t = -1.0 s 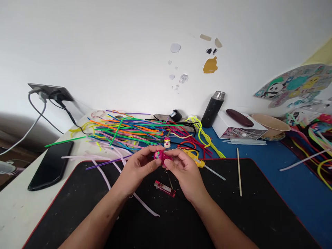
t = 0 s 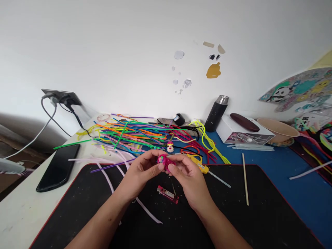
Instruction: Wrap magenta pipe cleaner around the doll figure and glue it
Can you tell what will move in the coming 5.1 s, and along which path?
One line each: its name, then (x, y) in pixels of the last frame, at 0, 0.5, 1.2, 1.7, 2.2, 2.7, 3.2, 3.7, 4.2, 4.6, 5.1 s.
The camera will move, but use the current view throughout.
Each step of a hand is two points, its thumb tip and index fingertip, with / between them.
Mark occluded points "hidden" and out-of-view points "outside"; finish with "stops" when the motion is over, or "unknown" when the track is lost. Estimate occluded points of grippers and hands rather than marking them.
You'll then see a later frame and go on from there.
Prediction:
left hand: (165, 164)/(166, 155) (166, 163)/(167, 154) (165, 165)/(165, 158) (165, 163)/(164, 158) (166, 164)/(164, 158) (164, 162)/(164, 157) (165, 163)/(164, 158) (163, 161)/(162, 156) (162, 161)/(162, 154) (159, 158)/(160, 151) (158, 158)/(160, 152)
right hand: (168, 163)/(168, 160) (168, 163)/(168, 161) (166, 164)/(167, 162) (166, 164)/(167, 162) (166, 164)/(167, 162) (167, 164)/(167, 161) (167, 165)/(167, 161) (171, 161)/(168, 160) (169, 162)/(168, 161) (181, 154)/(176, 157) (200, 170)/(201, 180)

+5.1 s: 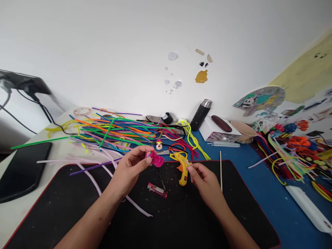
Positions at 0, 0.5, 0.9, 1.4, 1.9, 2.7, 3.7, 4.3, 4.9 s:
doll figure wrapped in magenta pipe cleaner: (155, 159) (156, 161) (156, 160) (157, 159) (158, 160) (158, 161) (159, 164) stops
yellow hot glue gun: (183, 165) (184, 165) (184, 166) (191, 165) (190, 169) (184, 174) (186, 173) (185, 178) (188, 174)
left hand: (152, 157)/(153, 150) (154, 158)/(154, 152) (154, 159)/(154, 152) (155, 160)/(155, 152) (158, 162)/(158, 154) (160, 163)/(158, 156) (163, 167)/(160, 158) (163, 167)/(161, 159) (161, 169)/(163, 160)
right hand: (188, 165)/(187, 173) (180, 171)/(188, 179) (183, 170)/(191, 178) (192, 169)/(188, 175) (185, 178)/(182, 192) (181, 183)/(180, 199) (181, 178)/(176, 182) (176, 183)/(171, 181) (179, 180)/(184, 202)

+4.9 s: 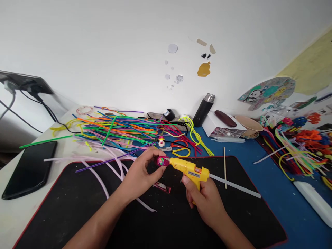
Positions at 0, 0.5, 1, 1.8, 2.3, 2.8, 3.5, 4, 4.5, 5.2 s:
yellow hot glue gun: (191, 171) (191, 170) (190, 169) (190, 170) (191, 170) (191, 170) (191, 171) (192, 171) (191, 172) (201, 167)
right hand: (183, 176)/(188, 198) (182, 174)/(190, 199) (182, 174)/(191, 199) (181, 174)/(184, 192) (182, 174)/(184, 189) (182, 175)/(185, 191) (183, 175)/(185, 189) (183, 175)/(191, 196) (182, 178)/(190, 199) (192, 168)/(187, 174)

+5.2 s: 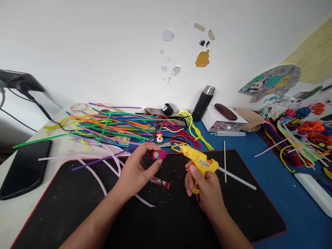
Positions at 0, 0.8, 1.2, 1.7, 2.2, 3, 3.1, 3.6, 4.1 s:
doll figure wrapped in magenta pipe cleaner: (158, 155) (163, 160) (163, 162) (163, 161) (163, 160) (161, 159) stops
yellow hot glue gun: (199, 162) (181, 159) (181, 160) (179, 161) (178, 162) (177, 162) stops
left hand: (160, 159)/(160, 151) (164, 164)/(165, 157) (166, 164)/(165, 157) (165, 164)/(163, 158) (166, 163)/(161, 157) (166, 162)/(158, 156) (167, 162)/(158, 155) (167, 161)/(158, 156) (168, 161)/(162, 158)
right hand: (190, 163)/(185, 170) (172, 162)/(171, 179) (171, 162)/(175, 183) (170, 164)/(175, 185) (169, 165)/(173, 185) (166, 165)/(172, 185) stops

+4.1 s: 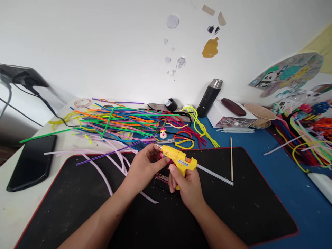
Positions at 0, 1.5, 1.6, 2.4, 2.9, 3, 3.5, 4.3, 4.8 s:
doll figure wrapped in magenta pipe cleaner: (164, 157) (167, 158) (167, 158) (169, 160) (168, 161) (168, 162) (159, 151) (161, 153) (159, 149)
yellow hot glue gun: (181, 160) (188, 158) (187, 158) (189, 156) (187, 157) (187, 157) (211, 149) (186, 145) (176, 142)
left hand: (173, 158)/(166, 154) (173, 158)/(165, 152) (173, 158)/(165, 152) (175, 161)/(167, 155) (176, 165)/(169, 159) (176, 165)/(170, 160) (164, 149)/(156, 145) (166, 152)/(159, 147) (162, 147)/(155, 144)
right hand: (170, 163)/(176, 185) (179, 160)/(172, 165) (178, 160)/(174, 173) (177, 158)/(174, 157) (174, 159)/(175, 170) (174, 158)/(174, 165) (200, 146)/(206, 164) (176, 147)/(172, 147) (170, 142)/(163, 146)

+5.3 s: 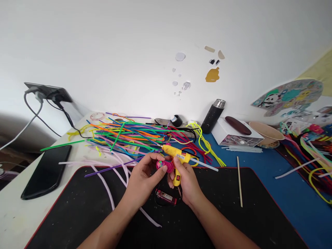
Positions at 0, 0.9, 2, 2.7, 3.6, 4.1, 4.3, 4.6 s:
doll figure wrapped in magenta pipe cleaner: (165, 166) (170, 172) (172, 176) (172, 169) (169, 168) (171, 169) stops
yellow hot glue gun: (177, 157) (179, 162) (178, 164) (182, 163) stops
left hand: (168, 165)/(163, 161) (175, 171)/(169, 168) (176, 175)/(173, 174) (175, 171)/(168, 162) (170, 167)/(170, 163) (171, 168)/(172, 166) (167, 163)/(173, 168) (167, 162)/(171, 168)
right hand: (173, 156)/(172, 172) (179, 160)/(169, 173) (176, 163)/(170, 176) (178, 162)/(171, 167) (178, 163)/(169, 165) (175, 166)/(173, 177) (175, 166)/(173, 174) (173, 169)/(172, 175)

